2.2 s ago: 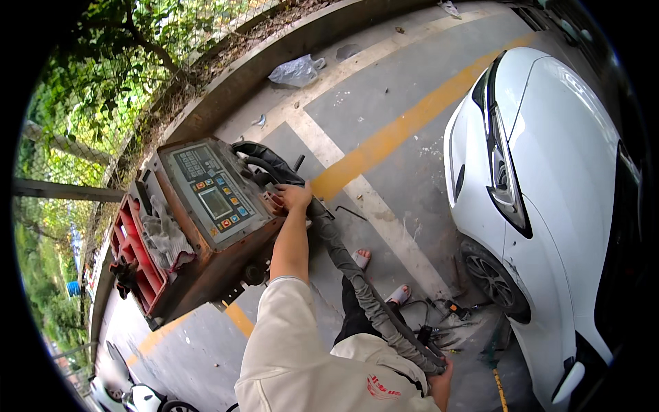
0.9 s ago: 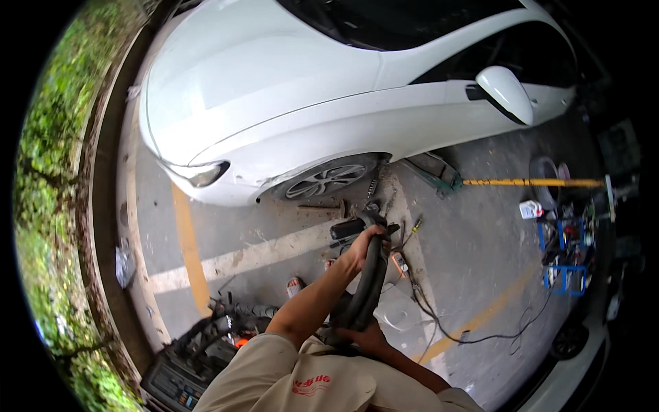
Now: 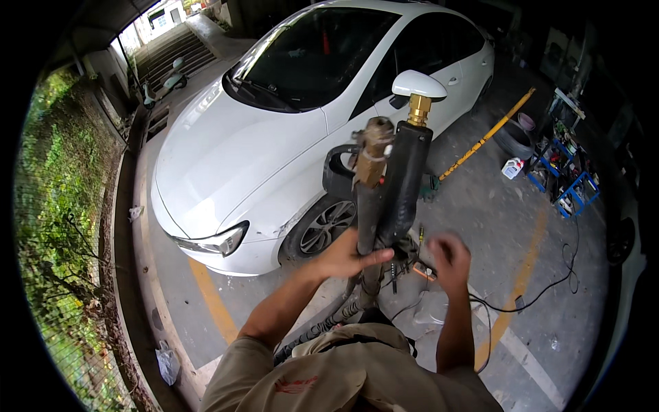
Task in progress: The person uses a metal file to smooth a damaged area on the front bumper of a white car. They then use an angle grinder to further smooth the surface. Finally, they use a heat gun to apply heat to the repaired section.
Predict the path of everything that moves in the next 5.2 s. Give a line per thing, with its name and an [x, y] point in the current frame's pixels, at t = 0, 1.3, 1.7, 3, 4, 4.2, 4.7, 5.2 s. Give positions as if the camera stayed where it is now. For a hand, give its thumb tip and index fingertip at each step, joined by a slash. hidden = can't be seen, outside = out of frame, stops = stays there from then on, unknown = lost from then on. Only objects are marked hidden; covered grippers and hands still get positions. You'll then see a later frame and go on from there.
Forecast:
black spot-welding gun with brass tip: [404, 177] [410, 201] [387, 219] [332, 250] [348, 261] [347, 262] [323, 276] [320, 268]
brass ground electrode on black cable: [372, 160] [242, 267] [256, 271] [243, 279] [262, 257] [259, 254] stops
left hand: [393, 253]/[391, 240] [248, 271]/[243, 271] [264, 274]/[261, 276] [229, 281]/[248, 289] [268, 255]/[265, 259] [266, 252]/[266, 259] stops
right hand: [426, 251]/[425, 245] [400, 216]/[390, 205] [370, 233]/[368, 226] [318, 262]/[318, 256] [332, 273]/[333, 262] [330, 273]/[332, 264] [315, 283]/[319, 274] [311, 277]/[315, 266]

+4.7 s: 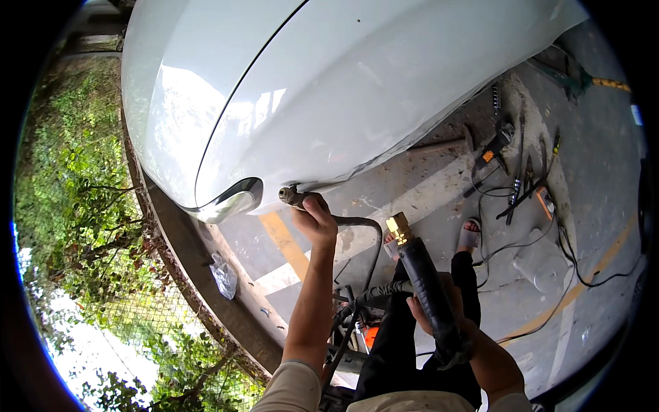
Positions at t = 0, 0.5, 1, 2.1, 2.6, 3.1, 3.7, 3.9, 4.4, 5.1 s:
black spot-welding gun with brass tip: [429, 286] [427, 261] [421, 258] [424, 236] [426, 236] [409, 238] [414, 238] [417, 235] [421, 234] [411, 230]
right hand: [411, 300]/[422, 283] [404, 278]/[418, 256] [401, 280]/[415, 255] [403, 267]/[407, 254] [407, 271]/[410, 257] [391, 265]/[395, 247] [396, 269]/[402, 249] [396, 266]/[402, 248] [403, 264]/[409, 245] [394, 257]/[397, 237]

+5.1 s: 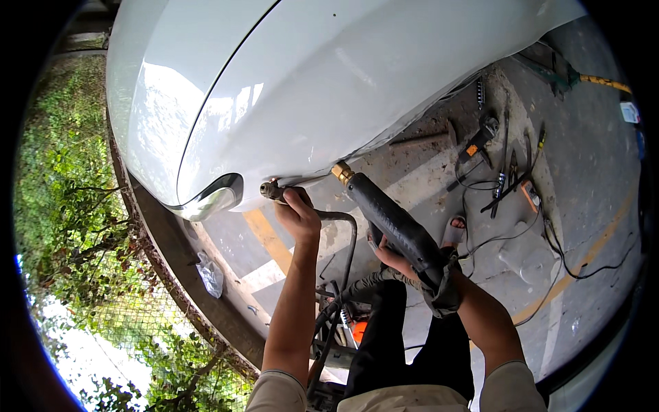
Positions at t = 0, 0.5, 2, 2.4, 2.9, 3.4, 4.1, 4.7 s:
black spot-welding gun with brass tip: [394, 221] [391, 240] [501, 246] [499, 208] [491, 190] [454, 164] [433, 206] [406, 210]
brass ground electrode on black cable: [275, 193] [281, 191] [421, 129] [421, 129] [408, 157] [256, 207] [258, 171] [261, 171]
left hand: [285, 188]/[299, 197] [289, 188]/[295, 191] [402, 273]/[397, 275] [418, 158]/[409, 152] [409, 161]/[394, 157] [262, 214]/[273, 199] [257, 188]/[280, 181] [263, 185]/[282, 181]
right hand: [378, 249]/[380, 230] [377, 268]/[379, 248] [479, 254]/[479, 259] [477, 214]/[483, 205] [470, 197]/[480, 182] [434, 173]/[438, 167] [417, 215]/[430, 206] [402, 219]/[395, 213]

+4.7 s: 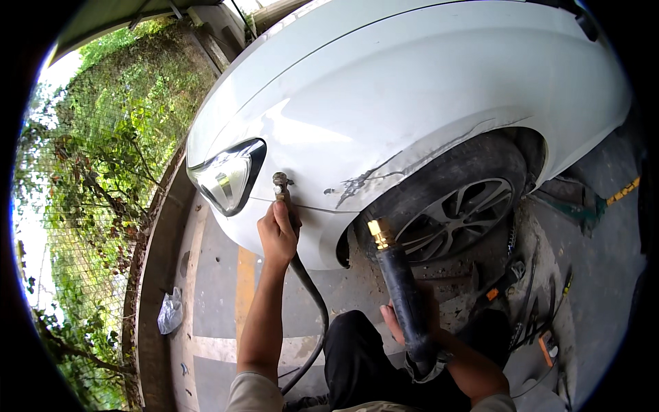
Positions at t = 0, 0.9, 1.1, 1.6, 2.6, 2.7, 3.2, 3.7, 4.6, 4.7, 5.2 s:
black spot-welding gun with brass tip: [405, 299] [390, 265] [388, 261] [385, 261] [385, 251] [386, 253] [385, 250] [389, 250] [420, 269] [412, 264] [387, 247]
left hand: [277, 200]/[292, 219] [276, 203]/[291, 224] [276, 201]/[291, 223] [272, 199]/[293, 219] [270, 199]/[290, 219] [270, 198]/[291, 217] [268, 196]/[290, 217] [269, 198]/[291, 217] [296, 195]/[280, 202] [297, 194]/[282, 201] [299, 201]/[285, 207]
right hand: [396, 300]/[390, 306] [363, 283]/[374, 272] [361, 280]/[373, 270] [358, 287]/[370, 272] [357, 275]/[372, 264] [358, 279]/[372, 265] [356, 274]/[369, 262] [361, 275]/[368, 272] [389, 293]/[396, 291] [382, 289]/[387, 285] [358, 275]/[365, 272]

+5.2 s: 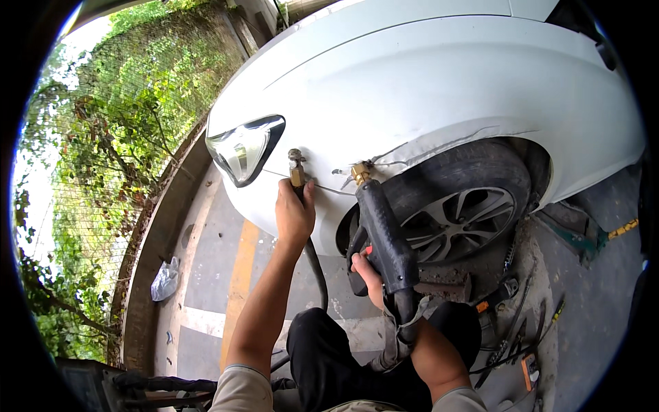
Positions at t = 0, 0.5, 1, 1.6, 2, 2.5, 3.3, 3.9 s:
black spot-welding gun with brass tip: [386, 235] [388, 232] [424, 280] [427, 288] [420, 288] stops
brass ground electrode on black cable: [297, 171] [302, 170] [311, 159] stops
orange plastic cup: hidden hidden outside outside outside [260, 410] outside outside
left hand: [310, 183]/[296, 187] [313, 180]/[300, 184] [324, 298]/[307, 294] outside outside [274, 409]/[274, 411] outside outside
right hand: [355, 257]/[362, 256] [358, 255]/[362, 261] [392, 288]/[396, 278] [414, 299]/[415, 291] [405, 300]/[406, 293] [401, 296]/[403, 287] [405, 294]/[408, 288] [405, 295]/[409, 285]

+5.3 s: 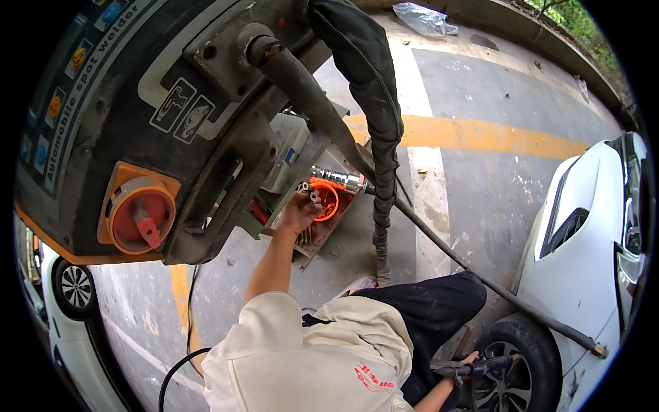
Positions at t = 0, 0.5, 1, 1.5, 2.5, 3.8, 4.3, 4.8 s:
black spot-welding gun with brass tip: [482, 367] [478, 369] [461, 369] outside hidden outside outside outside
small metal pull washers: [309, 193] [295, 194] hidden hidden hidden [558, 372] [565, 372] [564, 369]
left hand: [305, 193]/[311, 189] [298, 194]/[302, 195] [308, 193]/[305, 193] [390, 205]/[391, 205] [488, 302]/[490, 297] [561, 365]/[558, 374] [565, 366]/[565, 373] [563, 365]/[564, 372]
right hand: [478, 353]/[483, 358] [475, 354]/[480, 360] [459, 359]/[459, 362] outside unknown

